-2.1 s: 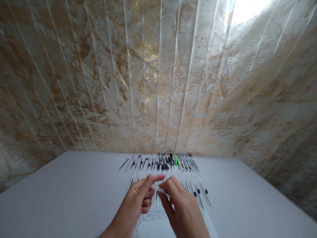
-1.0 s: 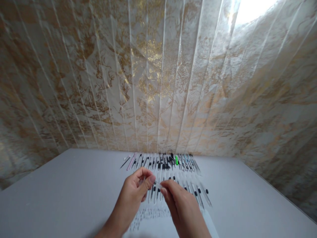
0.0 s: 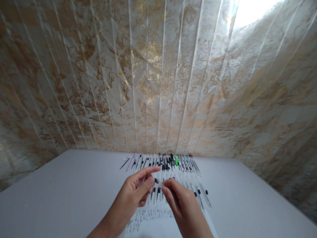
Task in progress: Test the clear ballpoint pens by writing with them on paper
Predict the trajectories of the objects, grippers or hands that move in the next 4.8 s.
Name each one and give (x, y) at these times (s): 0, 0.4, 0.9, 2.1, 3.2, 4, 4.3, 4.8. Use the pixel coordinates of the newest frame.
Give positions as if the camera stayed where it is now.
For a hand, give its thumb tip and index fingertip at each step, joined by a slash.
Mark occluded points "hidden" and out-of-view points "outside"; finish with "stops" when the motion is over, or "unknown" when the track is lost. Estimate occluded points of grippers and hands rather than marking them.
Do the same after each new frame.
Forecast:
clear ballpoint pen with black end: (162, 186) (163, 187) (164, 187) (170, 235) (159, 231) (159, 231) (159, 230) (162, 224)
left hand: (158, 176)/(157, 177) (158, 178)/(157, 180) (157, 177)/(157, 175) (136, 196)/(140, 198) (111, 234)/outside (114, 231)/outside (114, 231)/outside (122, 229)/(132, 210)
right hand: (163, 188)/(161, 196) (162, 189)/(160, 196) (162, 188)/(160, 198) (156, 211)/(149, 237) (143, 226)/(145, 234) (143, 227)/(145, 235) (143, 227)/(145, 235) (147, 216)/(146, 218)

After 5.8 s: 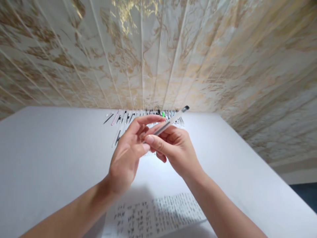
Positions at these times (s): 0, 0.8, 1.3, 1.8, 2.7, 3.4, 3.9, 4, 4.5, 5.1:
clear ballpoint pen with black end: (167, 124) (200, 111) (189, 121) (183, 117) hidden hidden hidden hidden hidden hidden
clear ballpoint pen barrel: (114, 139) (114, 139) (114, 139) (114, 139) hidden hidden hidden hidden (145, 153) (146, 156)
black ink refill: (117, 138) (117, 138) (117, 138) (117, 138) hidden hidden hidden (101, 139) (151, 147) (158, 138)
left hand: (150, 139)/(161, 119) (160, 195)/(169, 177) (159, 196)/(164, 177) (158, 194)/(163, 176) (117, 134)/(123, 129) (100, 142)/(104, 143) (91, 145)/(100, 147) (96, 142)/(103, 145) (148, 142)/(151, 152) (155, 151)/(152, 159)
right hand: (144, 135)/(146, 140) (197, 109)/(198, 118) (189, 124)/(191, 123) (185, 121)/(187, 120) (141, 144)/(138, 146) (141, 145)/(137, 146) (139, 146)/(136, 146) (138, 144)/(136, 144) (159, 120)/(159, 134) (168, 117)/(167, 131)

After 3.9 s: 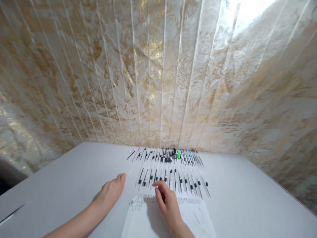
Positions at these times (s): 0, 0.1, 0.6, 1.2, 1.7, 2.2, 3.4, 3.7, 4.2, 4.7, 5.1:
clear ballpoint pen barrel: hidden hidden (160, 200) (161, 203) (157, 201) (157, 211) (178, 226) (175, 220) stops
black ink refill: hidden (124, 176) (166, 193) (174, 184) hidden hidden hidden hidden hidden hidden hidden
small black pen end cap: (137, 177) (137, 177) (137, 177) (137, 177) (155, 189) (176, 203) hidden hidden hidden hidden hidden
left hand: (116, 181)/(122, 184) (120, 179)/(124, 182) (164, 186)/(166, 199) (170, 199)/(167, 209) (161, 189)/(164, 196) (166, 197)/(167, 210) (175, 225)/outside (174, 218)/outside (174, 217)/outside (175, 217)/outside (175, 219)/outside
right hand: (155, 189)/(152, 189) (155, 187)/(152, 186) (174, 165)/(174, 178) (182, 163)/(182, 177) outside/(186, 221) (181, 207)/(173, 208) (168, 216)/(185, 227) (169, 210)/(182, 222) (169, 209)/(185, 225) (169, 208)/(183, 221) (169, 208)/(182, 219)

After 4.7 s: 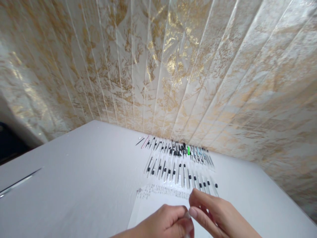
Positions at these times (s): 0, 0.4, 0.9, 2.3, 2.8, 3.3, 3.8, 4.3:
clear ballpoint pen barrel: (188, 218) (189, 219) (186, 221) (169, 200) (167, 202) (169, 202) (167, 203) (167, 204)
left hand: (196, 219)/outside (195, 220)/outside (192, 215)/(191, 237) (145, 181)/(140, 190) (145, 179)/(141, 189) (144, 180)/(143, 183) (145, 184)/(143, 185) (146, 184)/(142, 192)
right hand: (185, 205)/(200, 221) (185, 205)/(199, 220) (185, 200)/(200, 216) (154, 196)/(159, 201) (151, 196)/(153, 202) (154, 198)/(157, 203) (152, 199)/(155, 205) (152, 200)/(155, 205)

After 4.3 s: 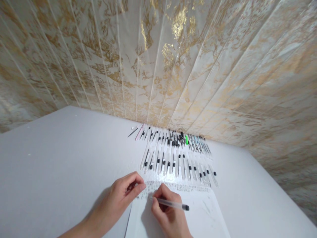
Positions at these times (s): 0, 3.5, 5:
clear ballpoint pen barrel: (170, 204) (211, 149) hidden
clear ballpoint pen barrel: (143, 159) (143, 159) (136, 153)
right hand: (153, 200)/(157, 207) (209, 148)/(212, 146) (212, 157)/(208, 149)

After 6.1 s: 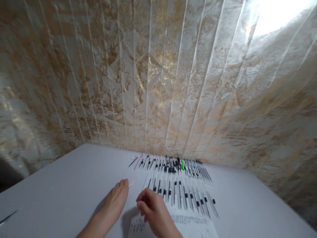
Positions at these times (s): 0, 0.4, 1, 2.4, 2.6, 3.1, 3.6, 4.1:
clear ballpoint pen barrel: (130, 186) (137, 190) (164, 188) (165, 196) (165, 191) (167, 194) (167, 197) (167, 199)
black ink refill: hidden (138, 190) (200, 185) hidden hidden hidden hidden hidden
small black pen end cap: hidden hidden hidden hidden (188, 186) (176, 190) (176, 194) hidden
left hand: (119, 191)/(128, 188) (136, 191)/(137, 197) (169, 187)/(167, 197) (177, 197)/(173, 208) (173, 192)/(172, 201) (174, 195)/(170, 207) (174, 199)/(173, 209) (175, 204)/(176, 213)
right hand: (137, 204)/(136, 205) (159, 194)/(156, 193) (235, 178)/(225, 183) (181, 188)/(176, 188) (190, 183)/(185, 177) (181, 190)/(178, 190) (178, 196)/(175, 194) (176, 195)/(178, 204)

